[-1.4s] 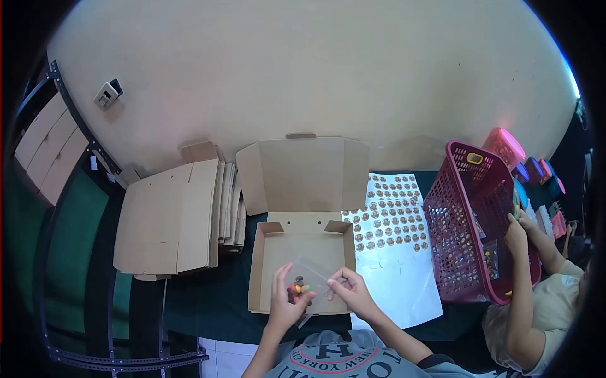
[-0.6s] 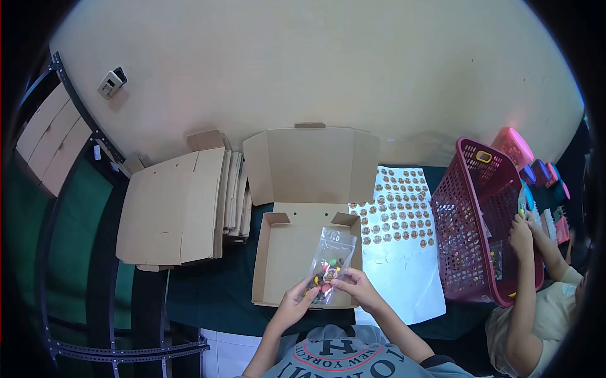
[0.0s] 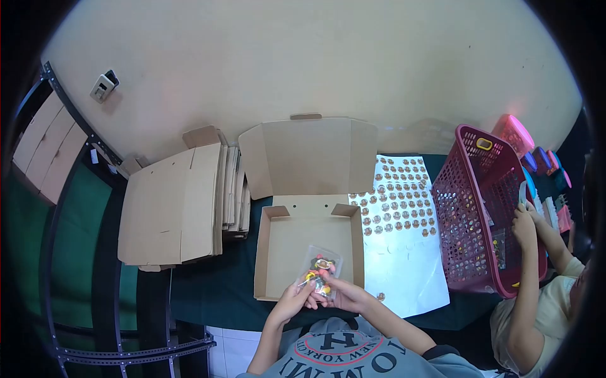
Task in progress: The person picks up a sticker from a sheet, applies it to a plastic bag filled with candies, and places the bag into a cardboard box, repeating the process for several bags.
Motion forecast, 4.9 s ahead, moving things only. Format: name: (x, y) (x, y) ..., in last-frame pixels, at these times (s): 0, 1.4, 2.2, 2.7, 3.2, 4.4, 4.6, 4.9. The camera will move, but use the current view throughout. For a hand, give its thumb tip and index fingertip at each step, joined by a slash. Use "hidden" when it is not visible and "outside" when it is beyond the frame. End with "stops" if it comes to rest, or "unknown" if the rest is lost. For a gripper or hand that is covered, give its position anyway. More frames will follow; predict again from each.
clear bag of mixed candies: (321, 271) (277, 269) (287, 279) stops
clear bag of green, yellow and dark candies: hidden hidden hidden hidden hidden (489, 254) (434, 261) (365, 262)
left hand: (312, 282)/(312, 270) (247, 264)/(240, 255) (345, 299)/(342, 288) (398, 292)/(396, 281) (392, 309)/(385, 299) (441, 283)/(443, 272) (435, 278)/(432, 266) (366, 268)/(364, 263)
right hand: (325, 278)/(316, 285) (283, 280)/(291, 281) (418, 269)/(410, 274) (515, 271)/(511, 267) (521, 212)/(519, 209) (502, 260)/(497, 257) (457, 265)/(450, 265) (409, 229)/(415, 224)

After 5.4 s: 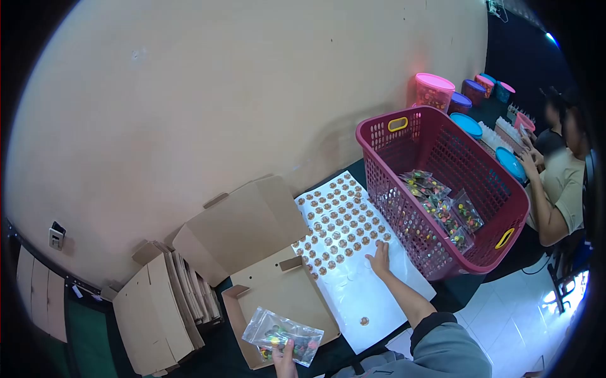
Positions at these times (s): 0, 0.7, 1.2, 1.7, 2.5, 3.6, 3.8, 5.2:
clear bag of green, yellow and dark candies: (282, 337) (284, 341) (309, 334) (336, 318) (314, 300) (304, 317) (300, 319) (315, 330)
round brown sticker: (387, 237) (387, 237) (373, 261) (366, 275) (321, 305) (306, 324) (302, 326) (321, 337)
left hand: (292, 342)/(284, 335) (295, 345)/(287, 339) (319, 339)/(300, 330) (334, 323)/(330, 315) (310, 309)/(308, 296) (304, 327)/(298, 310) (300, 327)/(294, 311) (317, 343)/(310, 331)
right hand: (366, 257)/(377, 243) (380, 244)/(383, 240) (372, 263)/(375, 265) (367, 277)/(369, 277) (330, 304)/(329, 296) (313, 325)/(318, 314) (309, 330)/(314, 313) (318, 333)/(323, 324)

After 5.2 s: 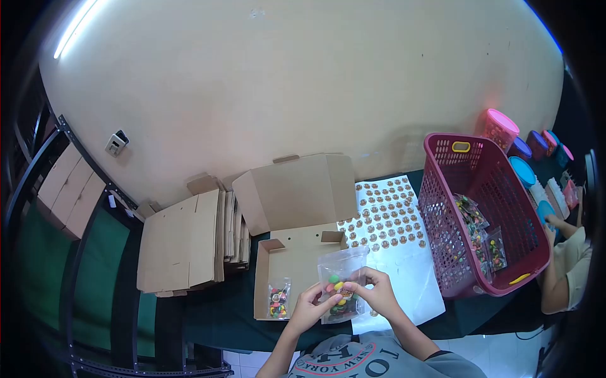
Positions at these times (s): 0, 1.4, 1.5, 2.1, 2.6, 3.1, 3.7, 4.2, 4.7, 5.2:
clear bag of green, yellow and dark candies: (342, 286) (313, 282) (313, 282) (323, 284) (315, 289) (312, 293) (313, 292) (310, 296) (303, 289) (342, 270)
round brown sticker: (347, 292) (315, 285) (316, 286) (326, 288) (319, 291) (315, 299) (312, 301) (309, 303) (298, 295) hidden
left hand: (339, 299)/(336, 288) (311, 285)/(313, 282) (313, 287)/(314, 282) (321, 295)/(321, 285) (315, 289)/(317, 285) (309, 281)/(310, 281) (315, 285)/(314, 285) (309, 280)/(310, 284) (290, 268)/(294, 275) (355, 296)/(351, 280)
right hand: (346, 287)/(352, 283) (319, 290)/(325, 277) (320, 290)/(326, 278) (325, 286)/(328, 282) (319, 294)/(323, 285) (331, 283)/(340, 263) (322, 287)/(325, 282) (320, 286)/(323, 280) (326, 285)/(330, 281) (351, 278)/(356, 277)

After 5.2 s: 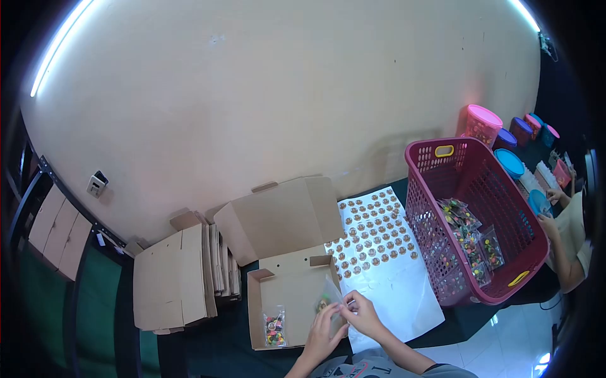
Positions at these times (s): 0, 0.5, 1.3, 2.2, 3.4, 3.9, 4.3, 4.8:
clear bag of green, yellow and dark candies: (330, 301) (337, 317) (308, 313) (297, 302) (331, 302) (321, 304) (302, 314) (289, 322)
round brown sticker: hidden hidden hidden hidden (334, 301) (321, 310) (300, 313) (287, 323)
left hand: (346, 325)/(340, 310) (325, 318)/(326, 316) (296, 302)/(298, 303) (290, 305)/(308, 297) (330, 338)/(335, 332) (308, 333)/(310, 327) (273, 342)/(268, 337) (295, 333)/(290, 326)
right hand: (340, 308)/(345, 305) (337, 318)/(341, 303) (330, 316)/(332, 310) (341, 295)/(340, 288) (343, 306)/(334, 306) (329, 307)/(326, 305) (305, 313)/(304, 315) (302, 332)/(303, 330)

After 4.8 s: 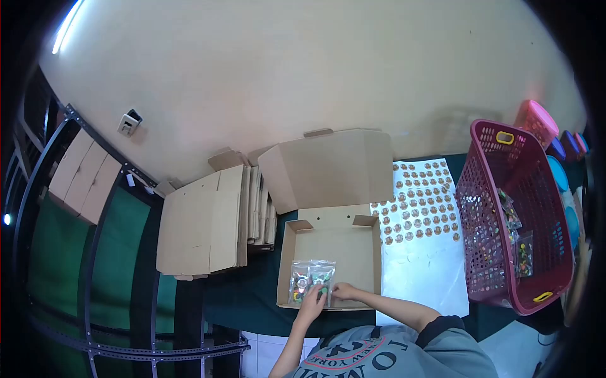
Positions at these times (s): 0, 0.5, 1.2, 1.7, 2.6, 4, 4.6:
clear bag of red, green and dark candies: hidden hidden hidden hidden (552, 192) (351, 275) (340, 275)
left hand: (325, 296)/(322, 287) (337, 299)/(331, 290) (359, 288)/(358, 278) (346, 292)/(347, 285) (355, 293)/(355, 287) (354, 287)/(351, 278) (345, 287)/(339, 278)
right hand: (331, 294)/(331, 292) (442, 274)/(437, 264) (491, 264)/(494, 257) (480, 240)/(483, 233) (577, 206)/(574, 207) (385, 281)/(382, 279) (451, 251)/(462, 236)

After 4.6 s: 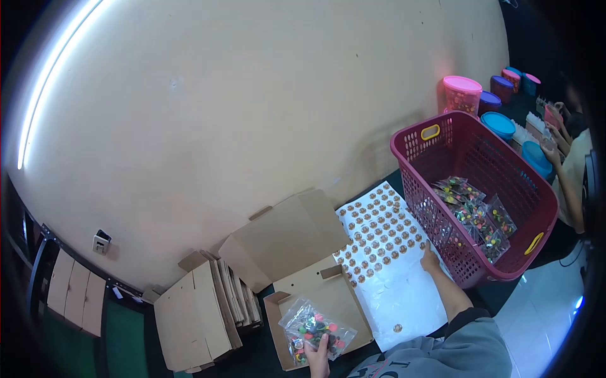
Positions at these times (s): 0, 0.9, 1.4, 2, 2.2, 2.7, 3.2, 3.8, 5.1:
clear bag of red, green and dark candies: (317, 329) (329, 319) (337, 317) (332, 318) (336, 315) (339, 321) (332, 319) (329, 320) (332, 327)
round brown sticker: (423, 246) (423, 245) (423, 247) (395, 274) (368, 301) (338, 329) (335, 326) (331, 327) (334, 335)
left hand: (325, 337)/(318, 331) (337, 327)/(331, 321) (348, 328)/(341, 320) (336, 326)/(334, 320) (336, 322)/(335, 315) (332, 331)/(338, 321) (334, 327)/(334, 318) (332, 329)/(331, 320) (331, 336)/(334, 327)
right hand: (425, 259)/(429, 240) (425, 258)/(427, 243) (423, 260)/(425, 247) (401, 272)/(399, 270) (375, 293)/(371, 287) (348, 326)/(349, 315) (342, 322)/(347, 313) (345, 320)/(351, 308) (344, 335)/(346, 330)

